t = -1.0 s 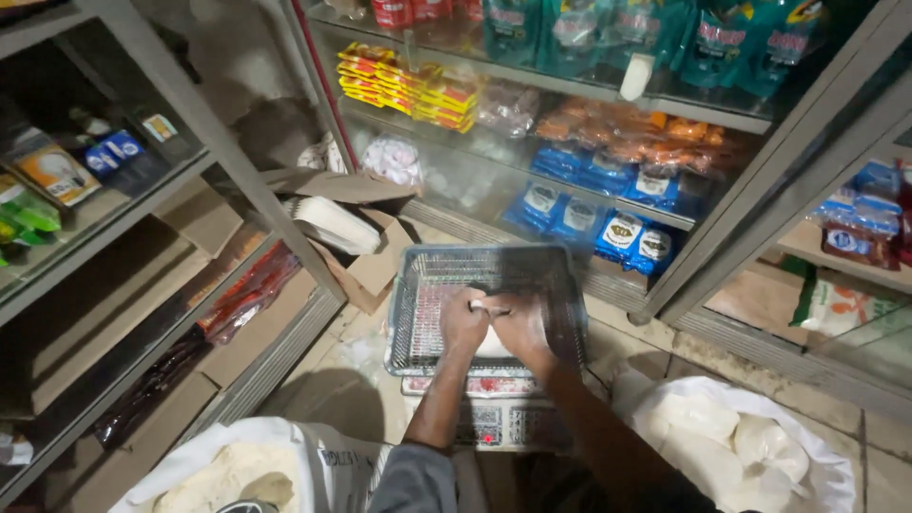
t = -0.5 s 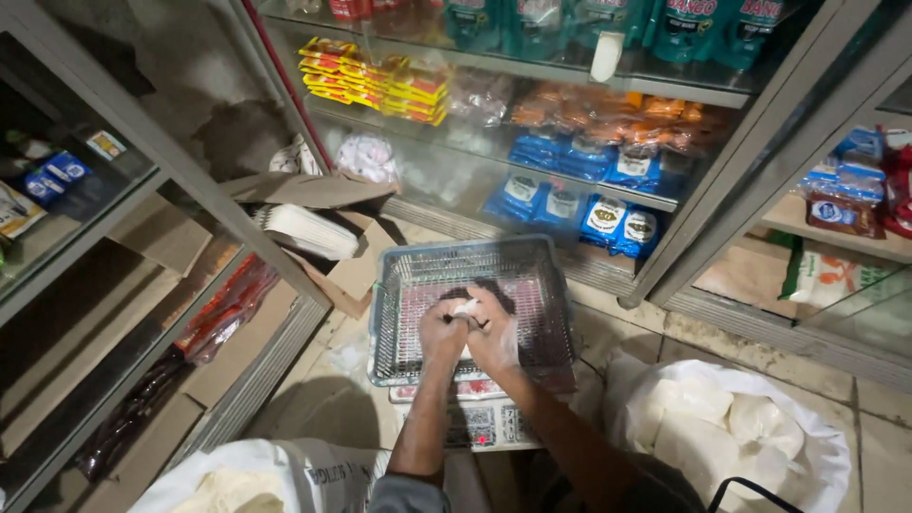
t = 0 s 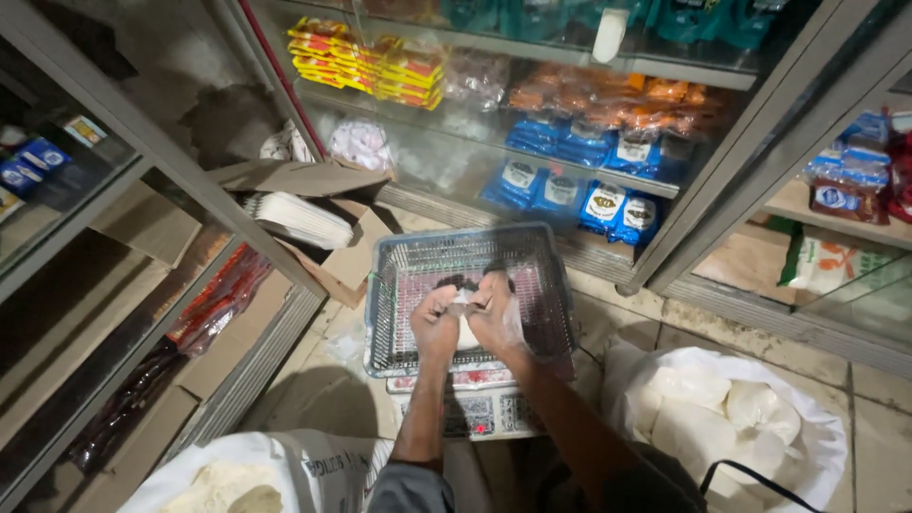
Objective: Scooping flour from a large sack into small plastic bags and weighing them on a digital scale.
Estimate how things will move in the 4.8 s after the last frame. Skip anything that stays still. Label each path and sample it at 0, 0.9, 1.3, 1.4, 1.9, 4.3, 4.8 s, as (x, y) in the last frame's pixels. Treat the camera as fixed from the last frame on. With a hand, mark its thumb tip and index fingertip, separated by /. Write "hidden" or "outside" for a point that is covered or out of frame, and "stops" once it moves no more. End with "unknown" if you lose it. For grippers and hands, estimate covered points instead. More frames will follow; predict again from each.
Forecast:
small plastic bag of flour: (466, 326) (463, 327) (471, 332) (473, 333) (476, 337) (425, 381) (442, 365)
left hand: (458, 303)/(453, 286) (460, 297)/(459, 289) (459, 303)/(471, 300) (458, 312)/(473, 305) (464, 314)/(476, 303) (405, 346)/(434, 340) (447, 357)/(389, 355)
right hand: (470, 303)/(483, 285) (459, 315)/(462, 298) (479, 317)/(480, 324) (484, 317)/(477, 326) (479, 313)/(475, 319) (430, 485)/(411, 399) (457, 394)/(468, 347)

